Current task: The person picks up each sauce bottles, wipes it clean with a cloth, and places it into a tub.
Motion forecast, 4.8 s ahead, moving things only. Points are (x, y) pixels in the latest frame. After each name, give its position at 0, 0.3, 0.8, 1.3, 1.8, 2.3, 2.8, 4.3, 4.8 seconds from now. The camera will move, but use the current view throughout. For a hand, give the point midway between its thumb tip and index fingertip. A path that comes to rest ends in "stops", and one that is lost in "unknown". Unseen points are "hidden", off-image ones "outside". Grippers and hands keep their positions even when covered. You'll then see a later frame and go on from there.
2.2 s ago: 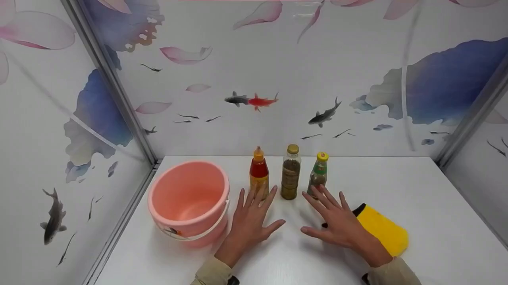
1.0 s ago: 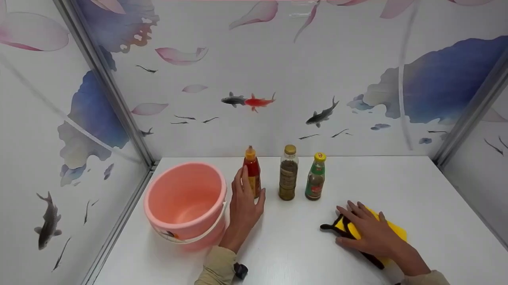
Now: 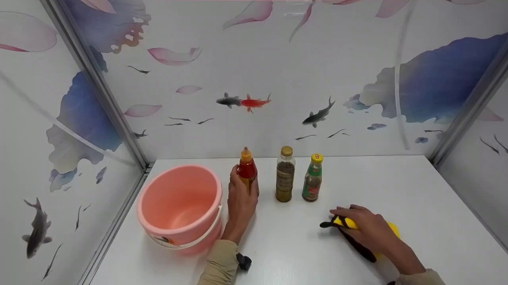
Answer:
red sauce squeeze bottle with orange cap: (248, 174) (253, 174) (264, 176) (288, 192) (291, 197) (287, 191) (288, 182) (295, 196) (290, 191)
yellow and black cloth: (361, 234) (338, 225) (314, 199) (310, 183) (310, 186) (306, 185) (308, 189) (315, 181) (311, 185)
left hand: (252, 174) (257, 172) (268, 174) (290, 188) (295, 191) (291, 185) (291, 176) (298, 189) (291, 182)
right hand: (337, 221) (324, 209) (310, 179) (312, 167) (308, 174) (302, 177) (304, 183) (310, 174) (306, 178)

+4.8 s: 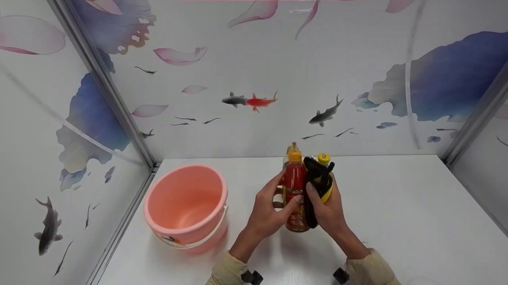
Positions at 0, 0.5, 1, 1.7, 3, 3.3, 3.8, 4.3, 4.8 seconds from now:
left hand: (297, 183) (292, 179) (301, 189) (299, 187) (301, 189) (304, 195) (304, 193) (296, 185) (290, 179)

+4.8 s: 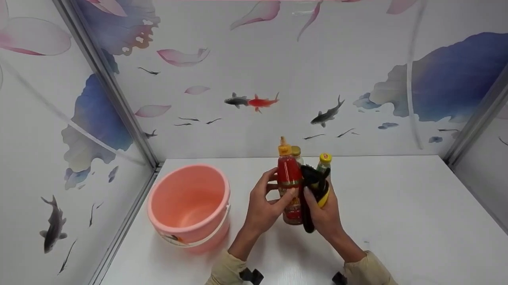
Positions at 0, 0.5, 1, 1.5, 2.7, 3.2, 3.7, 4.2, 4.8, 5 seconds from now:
red sauce squeeze bottle with orange cap: (290, 184) (298, 196) (300, 204) (301, 201) (295, 192) (297, 195) (298, 196) (294, 190) (293, 187) (295, 191)
left hand: (292, 179) (302, 190) (306, 197) (306, 194) (298, 186) (302, 189) (302, 189) (296, 183) stops

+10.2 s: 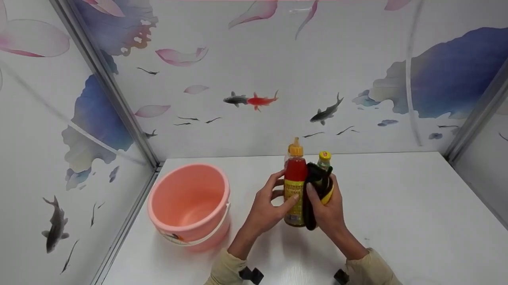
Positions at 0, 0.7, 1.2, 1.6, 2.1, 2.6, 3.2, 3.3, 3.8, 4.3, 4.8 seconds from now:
red sauce squeeze bottle with orange cap: (295, 187) (296, 189) (289, 179) (291, 183) (296, 188) (301, 197) (300, 196) (300, 196) (299, 192) (289, 179) (295, 185)
left hand: (297, 183) (298, 185) (289, 179) (292, 181) (299, 187) (305, 194) (305, 194) (305, 193) (302, 188) (291, 178) (295, 183)

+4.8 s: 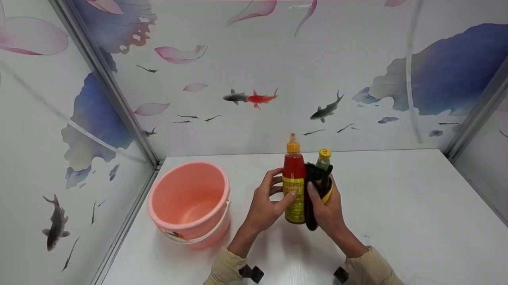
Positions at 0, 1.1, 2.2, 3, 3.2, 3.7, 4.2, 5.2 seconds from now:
red sauce squeeze bottle with orange cap: (294, 183) (299, 196) (250, 170) (194, 172) (198, 178) (204, 191) (210, 195) (214, 196)
yellow and black cloth: (317, 190) (320, 188) (307, 196) (316, 200) (317, 200) (317, 201) (317, 201) (322, 196)
left hand: (295, 180) (304, 190) (252, 167) (199, 168) (204, 174) (209, 181) (211, 179) (282, 170)
right hand: (312, 179) (315, 178) (307, 186) (315, 189) (317, 188) (317, 188) (317, 189) (323, 185)

